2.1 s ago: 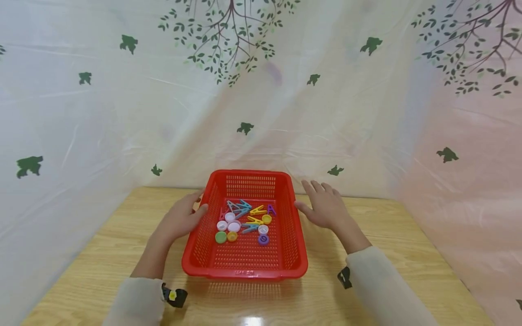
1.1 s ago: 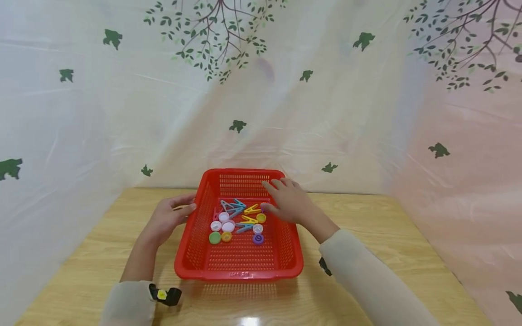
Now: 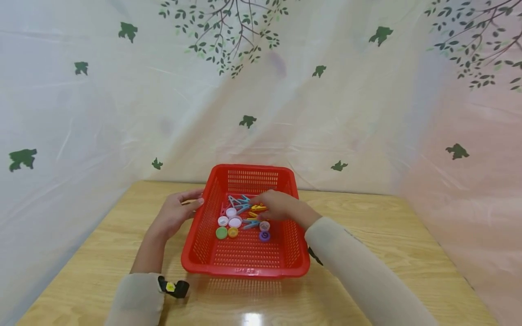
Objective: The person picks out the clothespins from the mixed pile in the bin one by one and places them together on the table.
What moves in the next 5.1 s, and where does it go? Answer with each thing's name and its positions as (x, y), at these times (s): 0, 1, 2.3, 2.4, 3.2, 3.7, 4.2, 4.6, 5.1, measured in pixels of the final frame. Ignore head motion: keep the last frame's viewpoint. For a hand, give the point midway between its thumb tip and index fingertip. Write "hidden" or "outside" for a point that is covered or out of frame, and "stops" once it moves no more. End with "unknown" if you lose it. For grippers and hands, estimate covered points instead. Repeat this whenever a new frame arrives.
right hand: (253, 213) (253, 227) (250, 227) (250, 229) (247, 229) (250, 227) (251, 225) (251, 224) (251, 221)

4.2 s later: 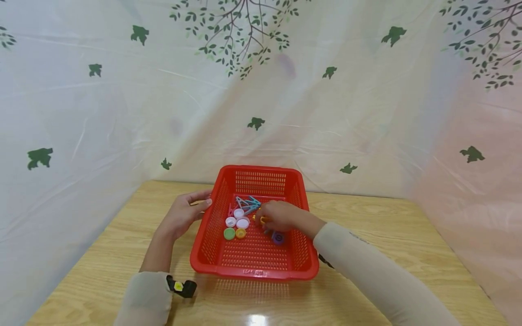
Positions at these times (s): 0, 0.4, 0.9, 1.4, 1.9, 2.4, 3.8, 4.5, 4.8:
yellow clothespin: (260, 219) (259, 218) (259, 216) (264, 210) (273, 199) (288, 191) (335, 195) (357, 202) (366, 208)
right hand: (259, 227) (258, 226) (259, 223) (262, 215) (274, 205) (288, 197) (332, 198) (354, 206) (364, 212)

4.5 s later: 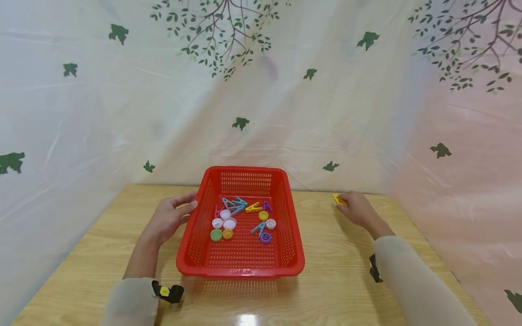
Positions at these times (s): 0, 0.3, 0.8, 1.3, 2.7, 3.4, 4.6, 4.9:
yellow clothespin: (339, 199) (348, 205) (359, 205) (362, 208) (363, 212) stops
right hand: (337, 203) (346, 208) (359, 207) (363, 211) (364, 201) (343, 181) (289, 172) (277, 177)

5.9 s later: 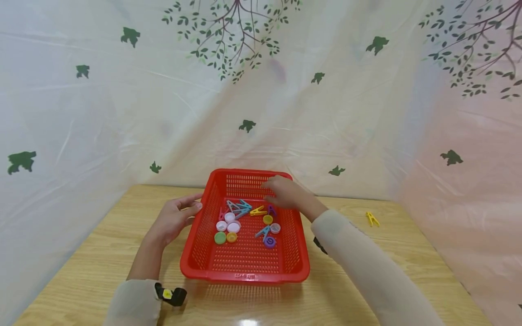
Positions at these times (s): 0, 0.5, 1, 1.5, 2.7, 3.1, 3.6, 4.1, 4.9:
yellow clothespin: (259, 211) (259, 211) (259, 211) (257, 211) (255, 212) (252, 208) (250, 205) (255, 200) (275, 192)
right hand: (262, 196) (260, 202) (258, 209) (256, 213) (256, 215) (254, 211) (253, 207) (256, 203) (278, 196)

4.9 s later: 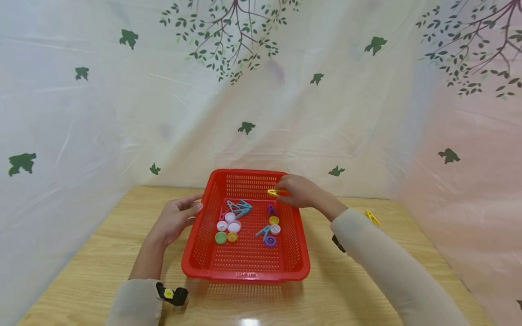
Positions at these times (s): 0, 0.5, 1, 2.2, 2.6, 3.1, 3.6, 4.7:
yellow clothespin: (275, 192) (290, 186) (309, 187) (342, 201) (348, 207) (354, 215) stops
right hand: (277, 196) (292, 191) (310, 191) (341, 204) (347, 210) (354, 220) (355, 220) (358, 217)

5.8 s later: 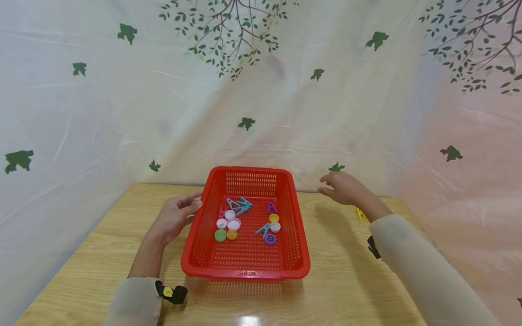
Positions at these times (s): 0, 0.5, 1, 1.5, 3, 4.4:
purple clothespin: (272, 207) (272, 207) (272, 207) hidden hidden (255, 218)
right hand: (320, 187) (287, 187) (264, 197) (256, 200) (259, 217) (254, 221)

